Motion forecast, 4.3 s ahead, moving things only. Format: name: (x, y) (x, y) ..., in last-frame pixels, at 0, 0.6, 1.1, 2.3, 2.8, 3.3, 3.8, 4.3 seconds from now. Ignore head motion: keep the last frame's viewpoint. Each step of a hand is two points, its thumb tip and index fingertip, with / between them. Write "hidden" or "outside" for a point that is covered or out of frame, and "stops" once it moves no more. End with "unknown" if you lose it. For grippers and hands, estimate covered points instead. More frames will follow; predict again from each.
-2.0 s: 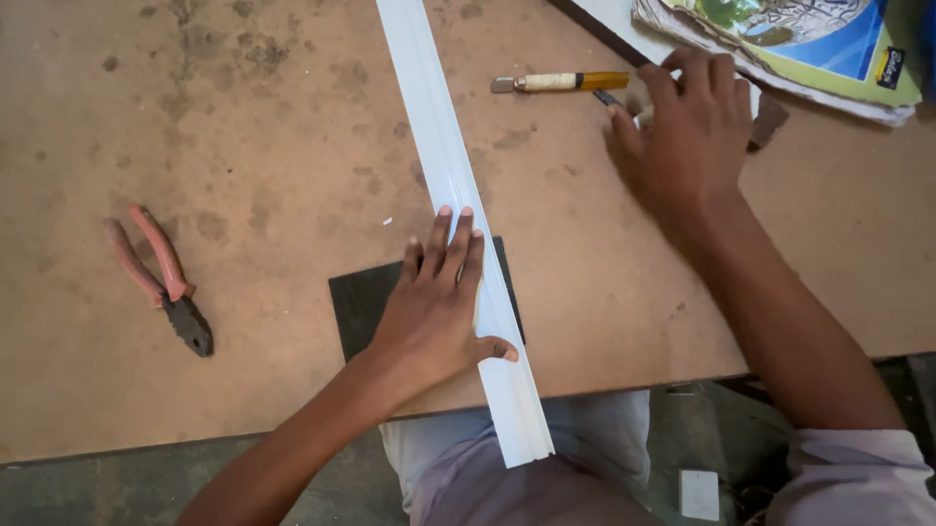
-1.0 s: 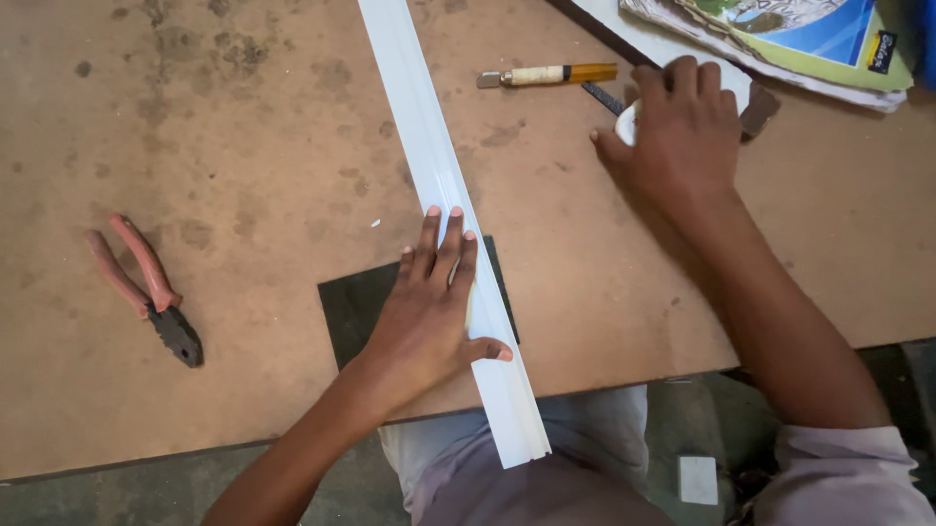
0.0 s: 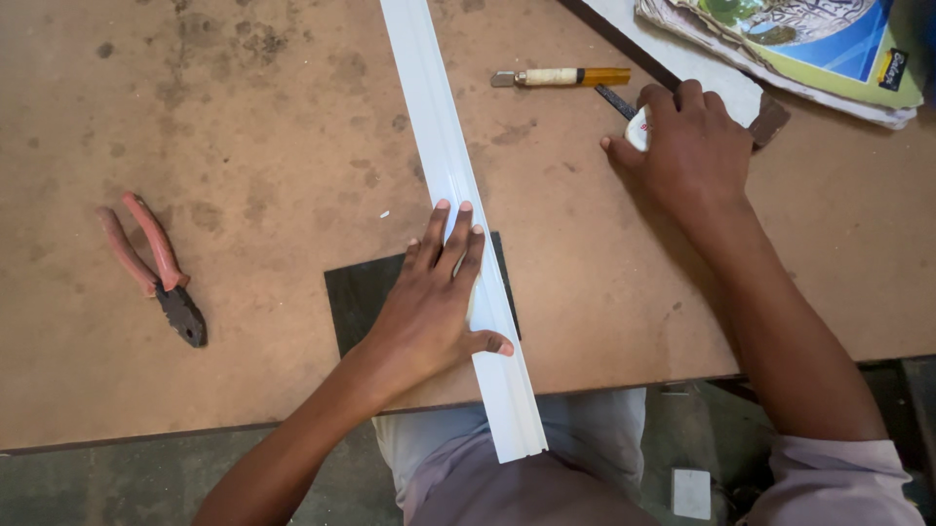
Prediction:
glass cutter with amber handle: (562, 77) (562, 77) (562, 77) (584, 230) (533, 274) (523, 284) stops
right hand: (611, 145)/(649, 102) (609, 145)/(648, 103) (605, 138)/(648, 76) (560, 232)/(548, 206) (508, 262)/(504, 238) (503, 271)/(498, 245) stops

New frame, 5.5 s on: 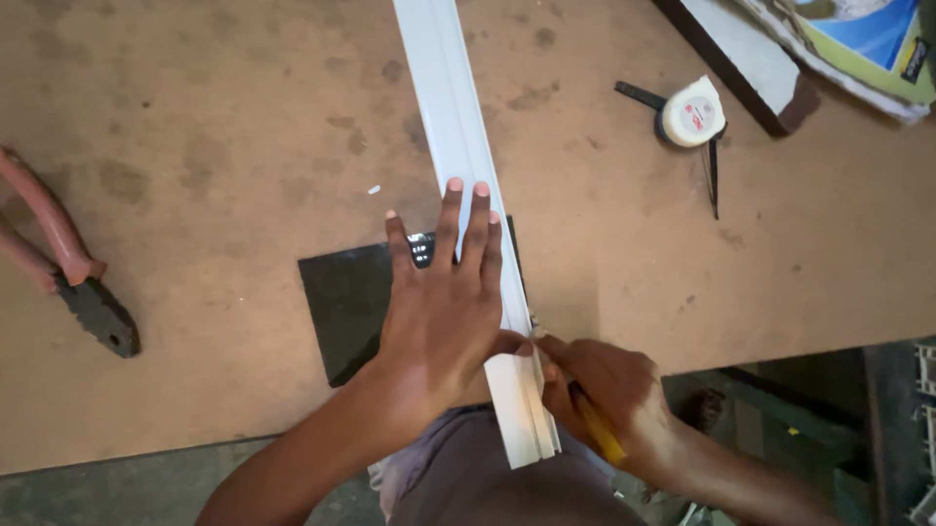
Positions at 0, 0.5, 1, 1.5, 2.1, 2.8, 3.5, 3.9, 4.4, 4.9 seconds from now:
long white plastic profile strip: (471, 187) (479, 200) (504, 87) (484, 15) (676, 225) stops
dark rectangular glass sheet: (418, 298) (418, 298) (420, 316) (423, 318) (434, 343) (464, 324) (474, 344) stops
glass cutter with amber handle: (576, 394) (598, 413) (666, 281) (618, 212) stops
red-handled pliers: (61, 263) (61, 263) (61, 263) (61, 263) (67, 261) (689, 378) (597, 460) (602, 465) (605, 461) (605, 457)
left hand: (526, 349)/(493, 214) (524, 348)/(484, 211) (445, 346)/(417, 252) (488, 291)/(455, 186) (506, 344)/(517, 259) (531, 334)/(535, 255) (542, 355)/(550, 276) stops
right hand: (550, 365)/(544, 336) (554, 399)/(555, 365) (626, 299)/(639, 273) (617, 181)/(565, 143) outside (682, 463)/(637, 406) (610, 515)/(584, 466) outside/(600, 444) outside/(598, 436) (597, 515)/(588, 432)

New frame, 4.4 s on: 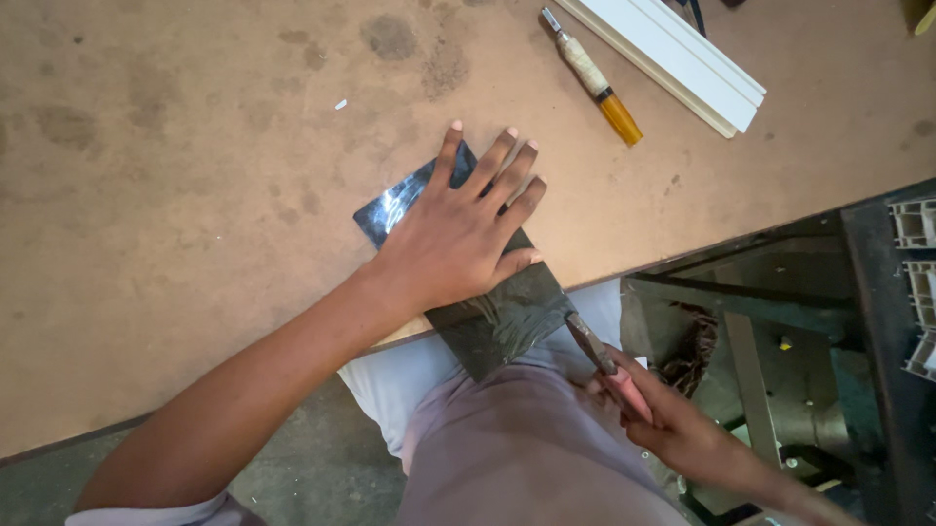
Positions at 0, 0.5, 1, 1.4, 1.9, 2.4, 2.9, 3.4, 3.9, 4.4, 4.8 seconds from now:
dark rectangular glass sheet: (465, 260) (465, 262) (464, 261) (464, 260) (459, 259) (460, 251) (460, 251) (459, 252) (453, 244) (446, 241) (439, 233)
red-handled pliers: (616, 377) (615, 375) (612, 377) (670, 341) (640, 349) (568, 402) (564, 401) (564, 403) (572, 397) (678, 297) (682, 256)
left hand: (540, 257)/(536, 180) (539, 258)/(537, 181) (538, 256)/(537, 179) (537, 254)/(531, 175) (531, 247)/(518, 157) (531, 239)/(515, 151) (532, 240)/(516, 153) (531, 240)/(516, 151) (527, 233)/(510, 144) (520, 228)/(498, 135) (509, 213)/(479, 123)
right hand: (633, 433)/(605, 351) (617, 426)/(595, 351) (614, 429)/(595, 352) (662, 415)/(649, 364) (651, 421)/(598, 350) (592, 457)/(549, 370) (593, 458)/(553, 374) (588, 454)/(554, 377) (592, 453)/(561, 377) (685, 374)/(659, 321) (697, 332)/(658, 274)

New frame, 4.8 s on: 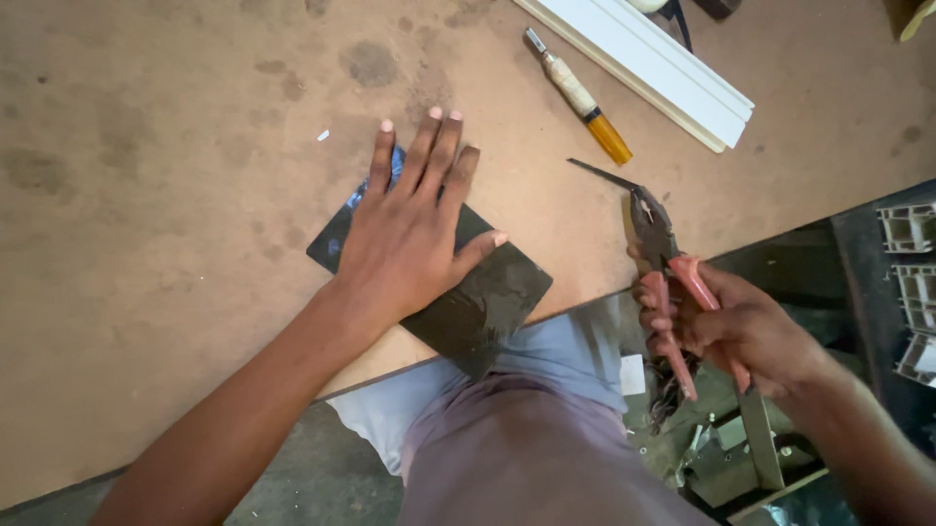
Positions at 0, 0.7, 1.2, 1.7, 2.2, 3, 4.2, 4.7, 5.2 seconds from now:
long white plastic profile strip: (622, 44) (622, 44) (622, 44) outside (426, 64) (472, 62) (479, 58) (483, 48) (477, 44)
dark rectangular glass sheet: (429, 262) (414, 236) (421, 217) (431, 221) stops
glass cutter with amber handle: (579, 96) (579, 96) (579, 96) (579, 96) (579, 96) (624, 123) (584, 183) (556, 187) (551, 176)
red-handled pliers: (676, 278) (681, 269) (735, 174) stops
left hand: (500, 238)/(466, 148) (430, 213)/(388, 123) (454, 238)/(404, 164) (466, 235)/(411, 167) (512, 233)/(470, 136) (522, 258)/(461, 122) (527, 263)/(475, 120) (527, 256)/(473, 117) (525, 255)/(474, 121)
right hand: (692, 350)/(652, 290) (710, 320)/(656, 248) (729, 187)/(728, 149) (692, 116)/(727, 40) (530, 289)/(541, 248) (619, 155)/(595, 123) (566, 171)/(556, 154) (541, 185)/(538, 148) (535, 170)/(529, 133)

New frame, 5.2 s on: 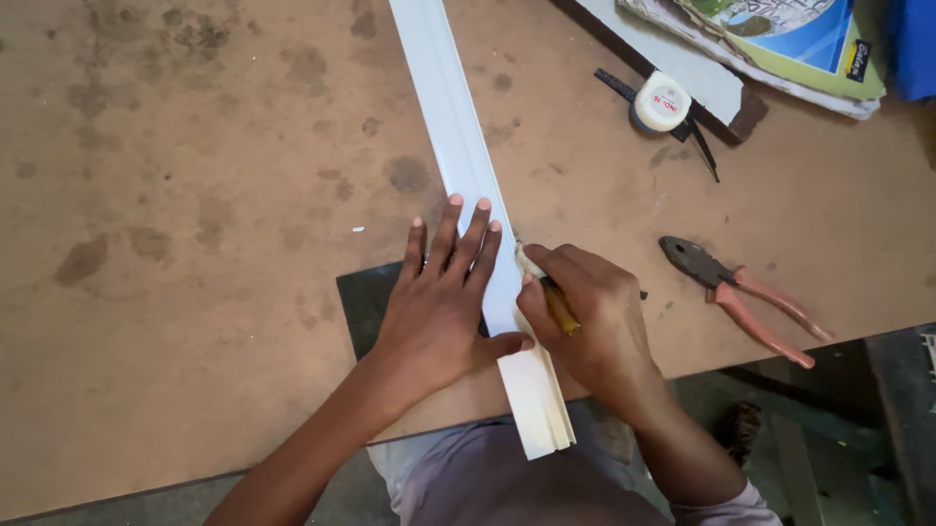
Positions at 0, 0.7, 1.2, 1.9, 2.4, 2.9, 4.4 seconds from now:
glass cutter with amber handle: (546, 286) (549, 289) (582, 404) (684, 410) (575, 312) (550, 295) (547, 294)
right hand: (531, 280)/(529, 249) (536, 287)/(530, 255) (565, 393)/(560, 356) (665, 402)/(659, 362) (561, 309)/(558, 274) (534, 297)/(533, 257) (530, 292)/(529, 253)

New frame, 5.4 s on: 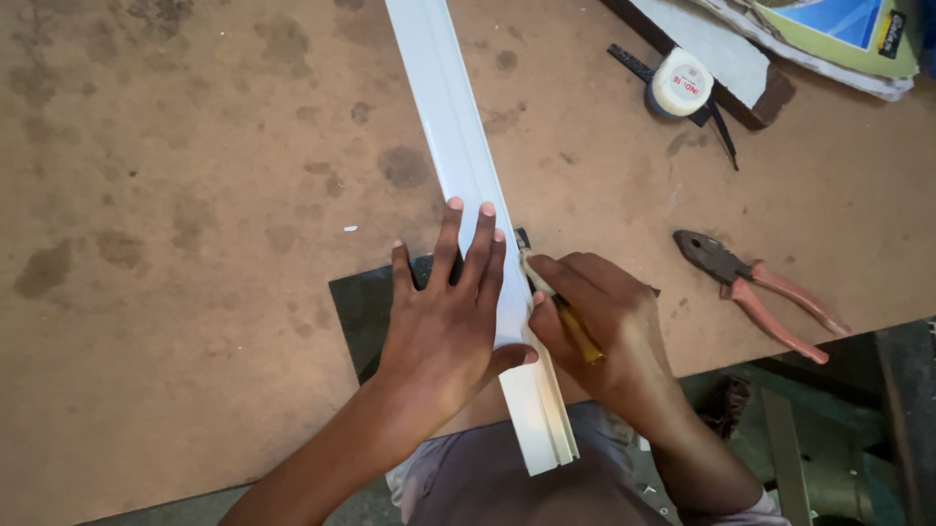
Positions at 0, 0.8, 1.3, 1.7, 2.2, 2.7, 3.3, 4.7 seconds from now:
glass cutter with amber handle: (559, 304) (590, 441) (626, 368) (563, 309) (630, 300) (569, 312) (553, 303) (569, 379)
right hand: (541, 304)/(536, 262) (578, 431)/(570, 388) (611, 363)/(602, 324) (558, 311)/(550, 269) (617, 297)/(611, 257) (556, 314)/(551, 268) (535, 303)/(534, 257) (553, 374)/(543, 326)

